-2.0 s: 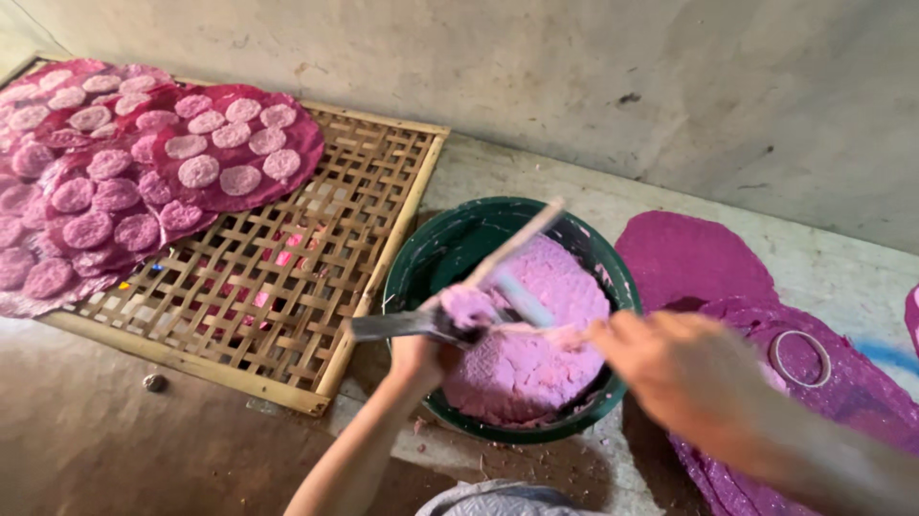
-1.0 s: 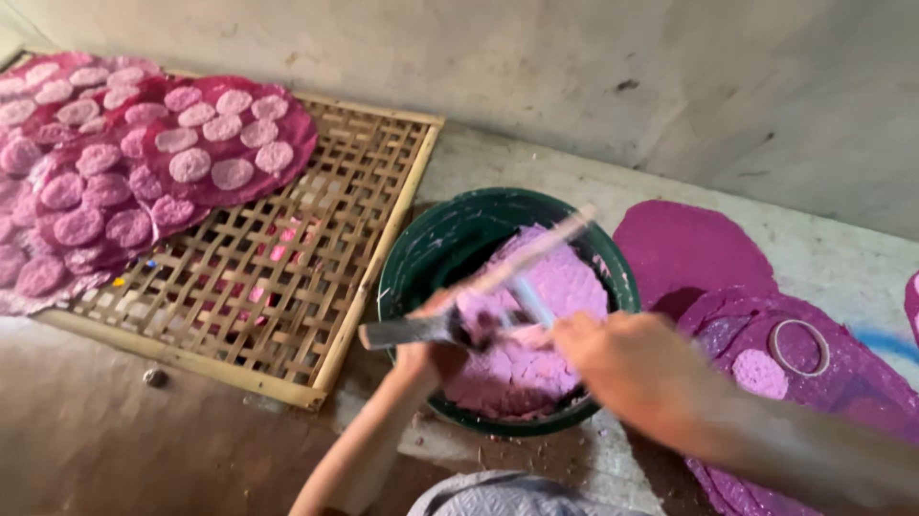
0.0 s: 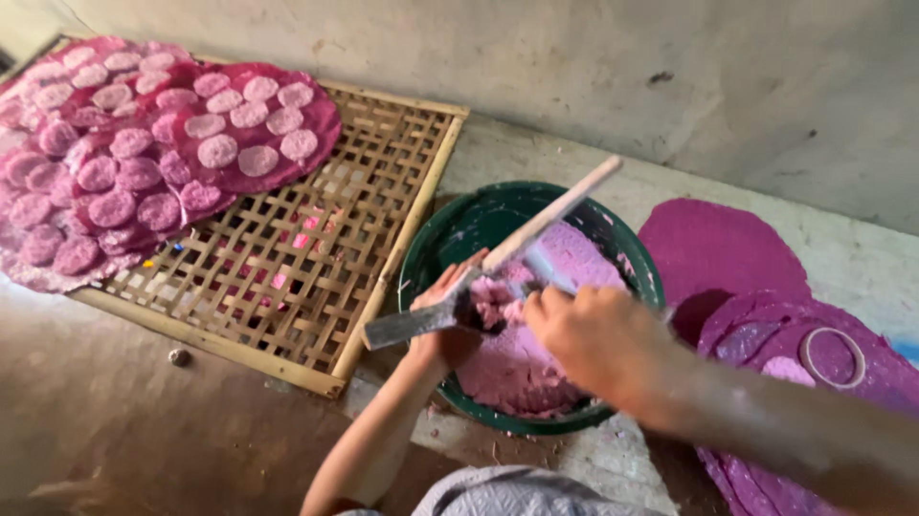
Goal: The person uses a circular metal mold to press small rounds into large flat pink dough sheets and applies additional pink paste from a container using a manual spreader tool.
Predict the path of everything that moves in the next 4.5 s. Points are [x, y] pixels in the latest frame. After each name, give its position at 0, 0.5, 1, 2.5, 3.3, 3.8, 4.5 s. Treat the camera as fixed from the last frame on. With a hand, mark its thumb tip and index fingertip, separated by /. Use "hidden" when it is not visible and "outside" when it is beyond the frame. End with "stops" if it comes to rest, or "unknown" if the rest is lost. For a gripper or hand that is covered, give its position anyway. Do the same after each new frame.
metal two-handled dough press: [471, 294] [442, 266] [443, 243] outside outside outside outside
paste-covered spreader stick: [514, 310] [493, 317] [505, 310] [525, 389] stops
circular metal ring mold: [833, 358] [833, 358] [833, 358] [833, 358] [833, 358] [774, 435] [865, 432]
left hand: [483, 307]/[481, 255] [454, 273]/[412, 227] [455, 259]/[432, 225] outside/[884, 514] [750, 408]/[706, 347] [766, 467]/[771, 459] [845, 357]/[891, 342]
right hand: [540, 314]/[540, 298] [513, 346]/[498, 309] [529, 339]/[522, 312] outside outside outside outside

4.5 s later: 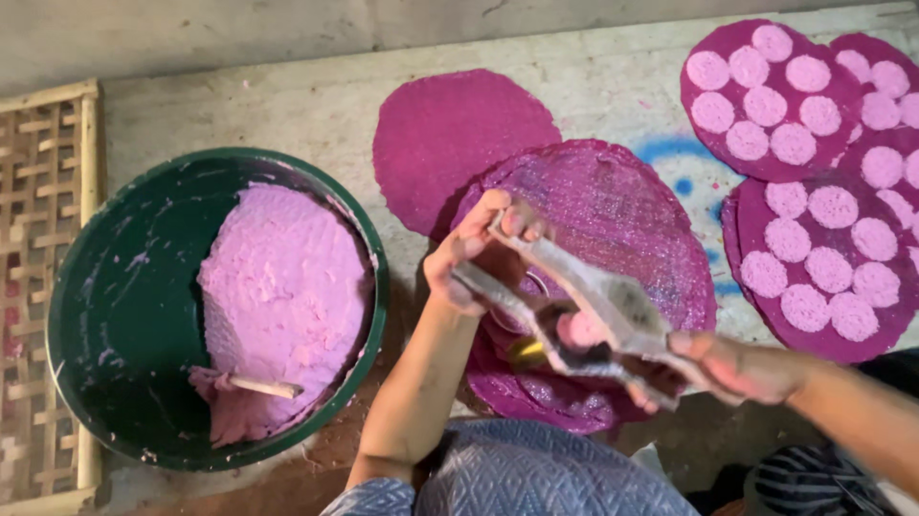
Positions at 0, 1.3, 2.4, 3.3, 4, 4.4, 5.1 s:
metal two-handled dough press: [589, 315] [527, 276] [621, 242] [578, 249] [545, 221] [523, 221] [556, 201]
circular metal ring mold: [517, 304] [517, 304] [528, 306] [530, 252] stops
left hand: [456, 250]/[498, 211] [394, 201]/[425, 207] [533, 331]/[516, 249] [442, 159]/[506, 159] [429, 166]/[454, 182] [405, 156]/[437, 177] [444, 131]/[474, 150]
right hand: [666, 334]/[622, 368] [583, 295]/[607, 346] [698, 299]/[636, 307] [635, 255]/[624, 303] [596, 222]/[612, 250] [572, 234]/[586, 265] [607, 211]/[620, 243]

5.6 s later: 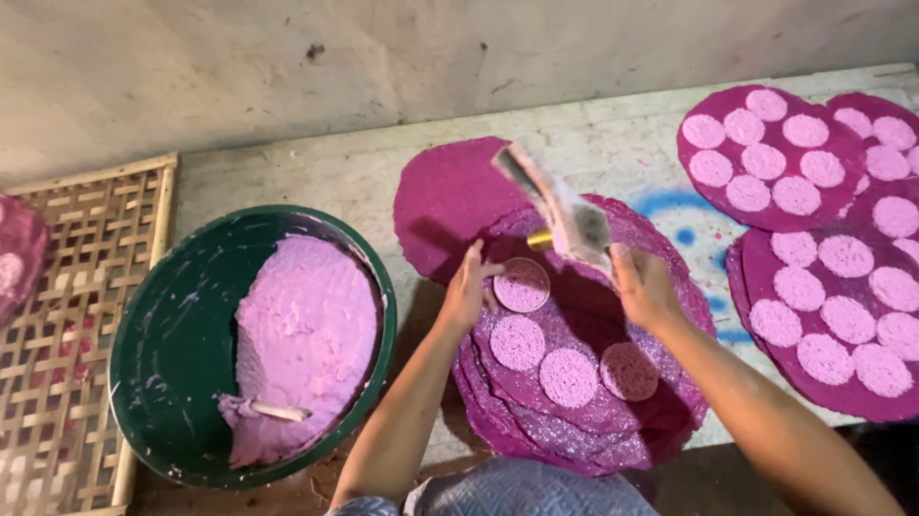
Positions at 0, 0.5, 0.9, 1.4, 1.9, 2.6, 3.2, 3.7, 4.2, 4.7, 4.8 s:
metal two-handled dough press: [572, 222] [683, 263] [769, 284] outside outside [18, 402] [61, 393] [51, 399] [123, 382] [39, 373] [68, 359]
paste-covered spreader stick: [270, 410] [270, 410] [270, 410] [270, 410] [270, 410] [228, 413] [266, 395] [274, 421] [188, 363] [121, 390] [201, 394]
circular metal ring mold: [521, 284] [521, 281] [572, 250] [551, 245] stops
left hand: [469, 250]/[474, 246] [537, 315]/[502, 247] [623, 293]/[612, 189] [462, 481]/[485, 410] outside/[249, 469] [62, 412]/[27, 389] [91, 394]/[49, 376] [83, 395]/[35, 374] [165, 412]/[135, 353] [66, 374]/outside [104, 380]/[32, 343]
right hand: [617, 243]/[614, 280] [724, 311]/[668, 324] [771, 364]/[718, 367] outside/[548, 492] outside/[317, 506] [218, 441]/[222, 412] [278, 419]/[247, 402] [284, 429]/[261, 414] [176, 380]/[172, 373] [112, 423]/[62, 402] [200, 422]/[186, 396]

